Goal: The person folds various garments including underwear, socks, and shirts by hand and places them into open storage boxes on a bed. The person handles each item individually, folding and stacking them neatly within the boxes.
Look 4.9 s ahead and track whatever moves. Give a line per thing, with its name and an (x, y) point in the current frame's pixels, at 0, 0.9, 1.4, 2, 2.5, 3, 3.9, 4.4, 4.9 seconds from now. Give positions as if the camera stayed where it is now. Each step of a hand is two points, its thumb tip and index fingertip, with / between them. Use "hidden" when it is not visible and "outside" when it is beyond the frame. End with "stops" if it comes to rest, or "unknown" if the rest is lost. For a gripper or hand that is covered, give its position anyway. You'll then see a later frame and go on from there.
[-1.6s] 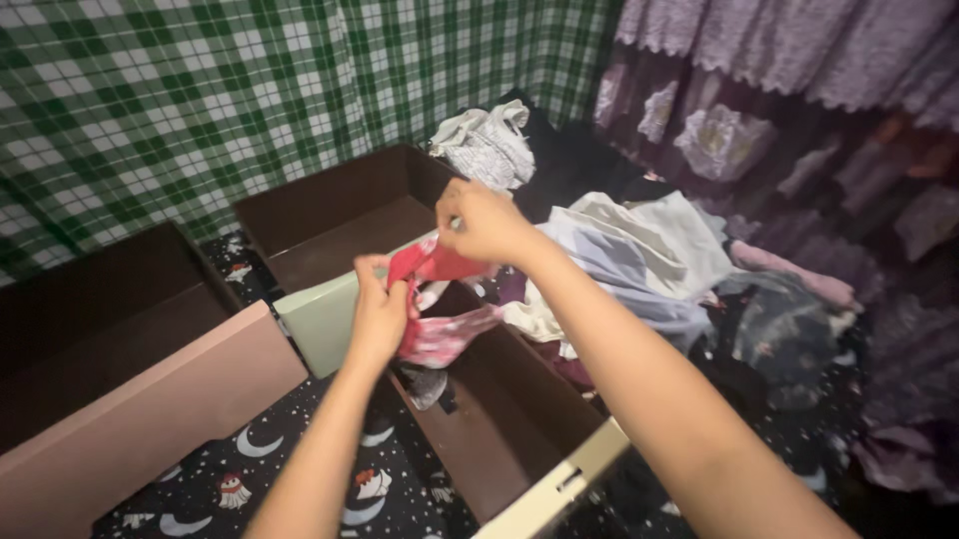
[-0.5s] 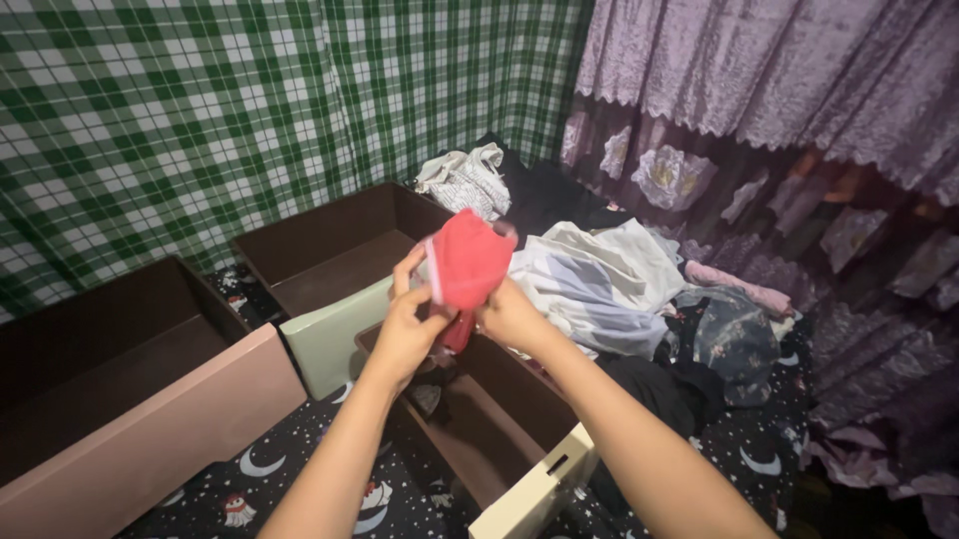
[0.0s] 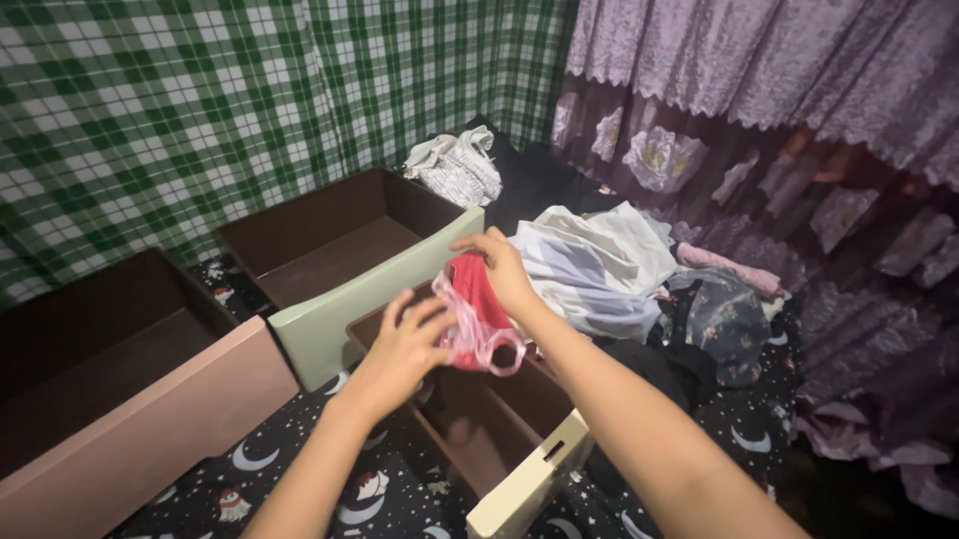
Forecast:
red and pink patterned bra: (477, 317) (453, 326) (477, 312) (486, 313) (492, 302) (473, 302) (420, 342) (412, 408) (408, 386)
left hand: (421, 371)/(447, 359) (453, 273)/(454, 274) (462, 286)/(461, 268) (474, 290)/(466, 269) (473, 285)/(463, 268) (441, 276)/(422, 290) (401, 326)/(396, 300) (410, 368)/(398, 361) (422, 402)/(443, 377)
right hand: (468, 263)/(455, 247) (464, 263)/(456, 252) (471, 284)/(477, 273) (475, 263)/(478, 261) (487, 242)/(515, 203) (472, 279)/(481, 252) (418, 331)/(423, 322) (422, 343)/(418, 346) (531, 302)/(538, 295)

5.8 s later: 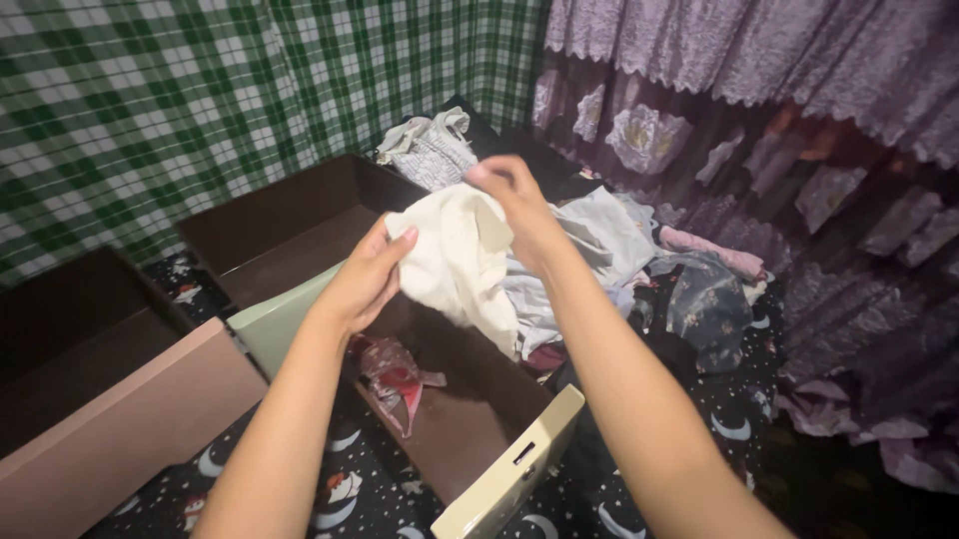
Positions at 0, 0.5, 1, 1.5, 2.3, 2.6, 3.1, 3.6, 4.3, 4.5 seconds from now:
cream cloth: (454, 258) (414, 300) (413, 288) (423, 324) (412, 371) (424, 423) (444, 413) stops
purple cloth: (469, 291) (469, 291) (469, 291) (469, 291) (469, 291) (469, 291) (469, 289) (469, 286) (515, 190) (469, 253)
left hand: (415, 231)/(426, 216) (349, 232)/(356, 230) (335, 256)/(331, 232) (401, 229)/(400, 217) (399, 362)/(374, 315) (399, 372)/(403, 344) (426, 291)/(430, 275) (459, 299)/(461, 264) (425, 202)/(439, 188) (391, 207)/(397, 192)
right hand: (481, 177)/(480, 170) (496, 239)/(477, 243) (508, 259)/(505, 241) (467, 224)/(476, 201) (438, 363)/(426, 323) (433, 411)/(421, 370) (457, 273)/(457, 273) (483, 294)/(476, 293) (611, 73)/(612, 69) (585, 145)/(583, 142)

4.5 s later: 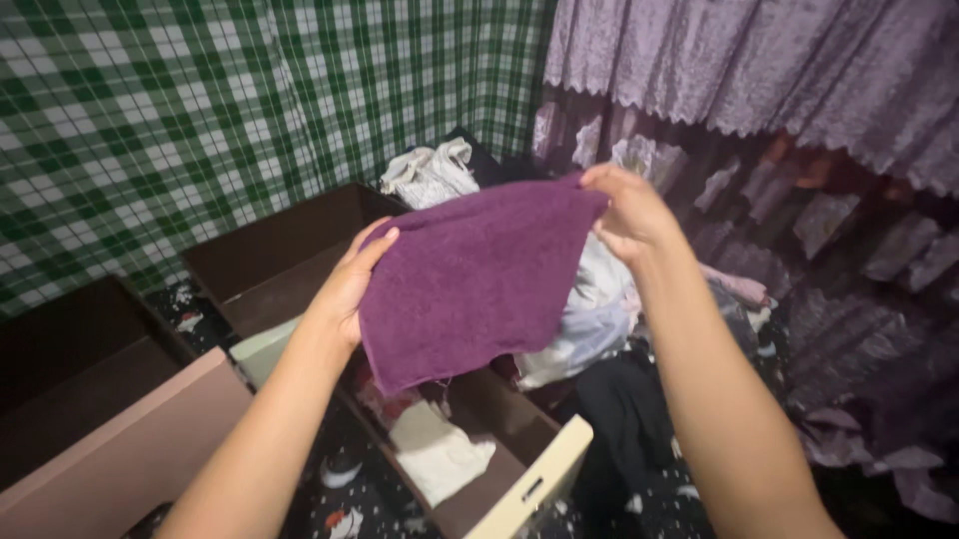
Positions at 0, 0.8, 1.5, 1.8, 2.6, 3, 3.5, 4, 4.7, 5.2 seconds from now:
purple cloth: (472, 281) (467, 285) (434, 327) (419, 380) (441, 450) (421, 459) stops
maroon bra: (500, 360) (500, 360) (500, 360) (500, 360) (500, 360) (500, 360) (500, 360) (480, 361) (480, 208) (448, 278)
small brown drawer with cream front: (462, 434) (462, 434) (462, 434) (462, 434) (462, 434) (462, 434) (433, 425) (420, 432) stops
left hand: (395, 235)/(401, 219) (336, 274)/(351, 271) (374, 280)/(416, 269) (389, 340)/(386, 323) (411, 458)/(406, 442) (442, 339)/(456, 330) (429, 356)/(442, 351) (424, 362)/(434, 363) (450, 226)/(446, 215) (443, 246)/(439, 218)
right hand: (587, 174)/(586, 171) (593, 252)/(588, 245) (443, 251)/(453, 232) (446, 330)/(431, 326) (438, 385)/(443, 379) (488, 358)/(464, 338) (466, 337)/(458, 331) (494, 385)/(488, 350) (505, 150)/(494, 139) (464, 254)/(467, 224)

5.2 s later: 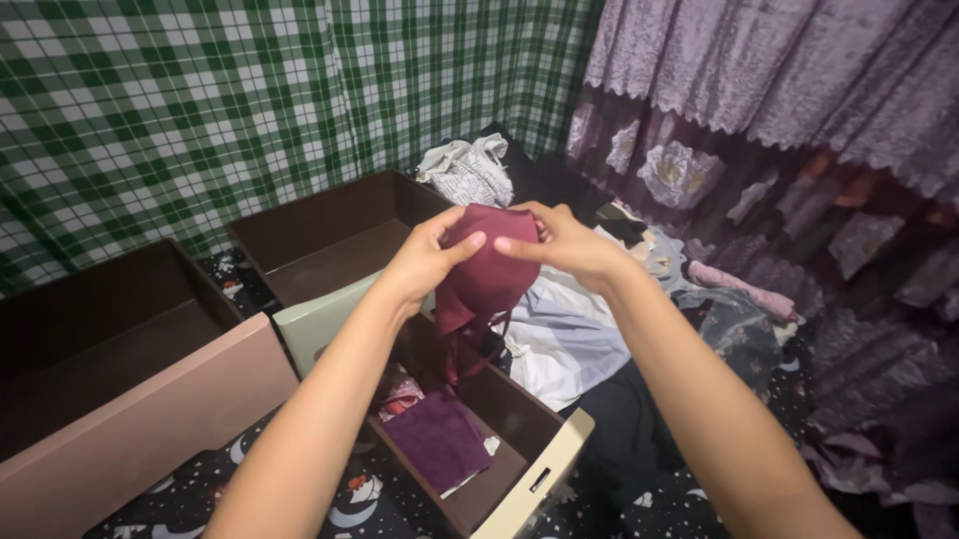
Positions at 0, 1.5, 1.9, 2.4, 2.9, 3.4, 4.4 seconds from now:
maroon bra: (489, 266) (393, 334) (382, 362) (405, 362) stops
pale pink underwear: (662, 309) (662, 309) (662, 309) (662, 309) (662, 309) (662, 309) (568, 314)
white and lavender shirt: (566, 332) (566, 332) (566, 332) (582, 305) (579, 313) (584, 354) (588, 361)
left hand: (483, 238)/(480, 212) (372, 346)/(345, 303) (389, 394)/(396, 360) (420, 315)/(416, 296) (528, 337)/(520, 309) (577, 377)/(584, 353) (560, 297)/(554, 293)
right hand: (502, 248)/(505, 219) (403, 340)/(399, 328) (397, 397)/(410, 405) (474, 305)/(485, 279) (566, 348)/(574, 325) (625, 334)/(619, 338) (585, 308)/(578, 294)

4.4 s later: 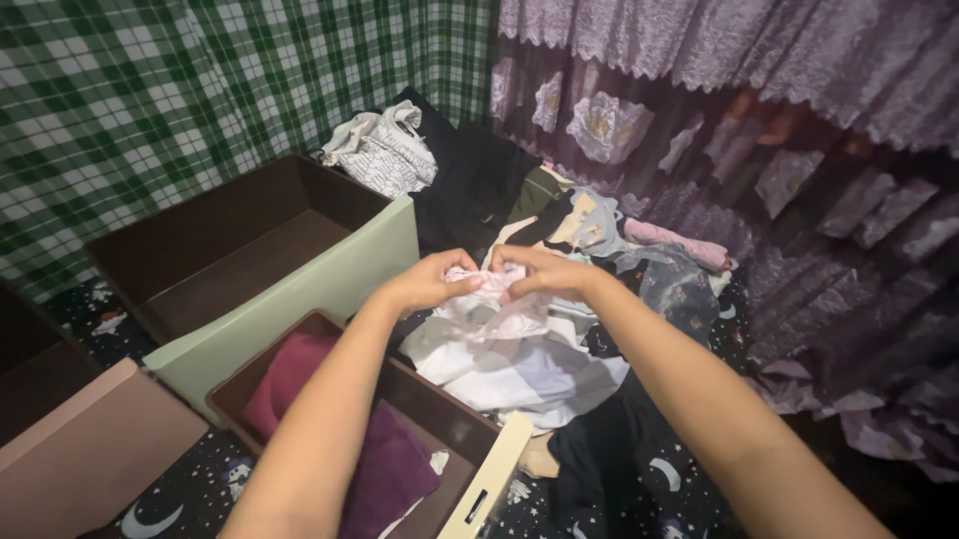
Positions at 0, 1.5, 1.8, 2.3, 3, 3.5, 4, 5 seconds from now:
pale pink underwear: (491, 302) (467, 281) (461, 292) (430, 280) (385, 294) (360, 389) (372, 392) (368, 400)
left hand: (481, 284)/(477, 279) (409, 266)/(397, 264) (441, 254)/(423, 248) (393, 252)/(425, 272) (365, 285)/(371, 299) (366, 430)/(369, 422) (359, 427)/(369, 423) (523, 297)/(520, 295)
right hand: (508, 294)/(499, 279) (525, 251)/(543, 241) (474, 246)/(480, 258) (432, 266)/(442, 249) (405, 287)/(405, 286) (380, 400)/(372, 378) (373, 394)/(378, 395) (579, 287)/(585, 260)

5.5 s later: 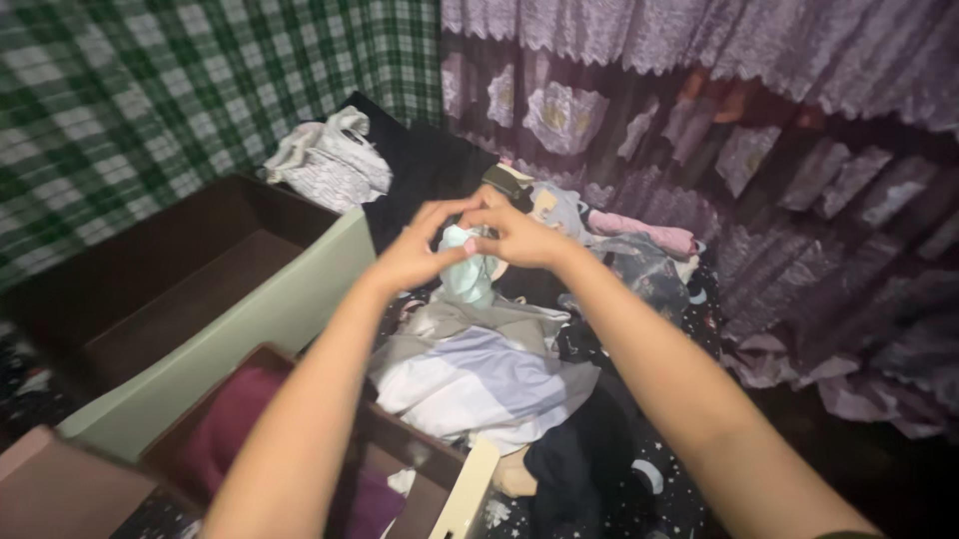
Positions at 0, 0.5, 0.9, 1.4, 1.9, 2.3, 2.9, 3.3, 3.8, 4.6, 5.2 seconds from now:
mint green underwear: (466, 265) (324, 393) (319, 363) (266, 423) (253, 432) (250, 412) (301, 409) (334, 434) (322, 423) (338, 440) hidden
beige bra: (539, 205) (539, 205) (539, 205) (539, 205) (539, 205) (539, 205) (539, 205) (539, 205) (539, 205) (493, 241) (436, 193)
left hand: (469, 250)/(466, 209) (336, 297)/(357, 281) (267, 334)/(268, 315) (298, 287)/(300, 254) (297, 354)/(353, 346) (235, 372)/(298, 346) (302, 381)/(292, 356) (292, 421)/(300, 380) (303, 432)/(306, 387) (357, 324)/(362, 317) (448, 259)/(427, 236)
right hand: (470, 250)/(462, 233) (382, 261)/(390, 266) (418, 245)/(426, 249) (379, 299)/(368, 320) (295, 286)/(263, 251) (357, 398)/(306, 409) (347, 389)/(338, 379) (331, 406)/(325, 397) (342, 405)/(339, 403) (490, 254)/(486, 253) (507, 160)/(487, 138)

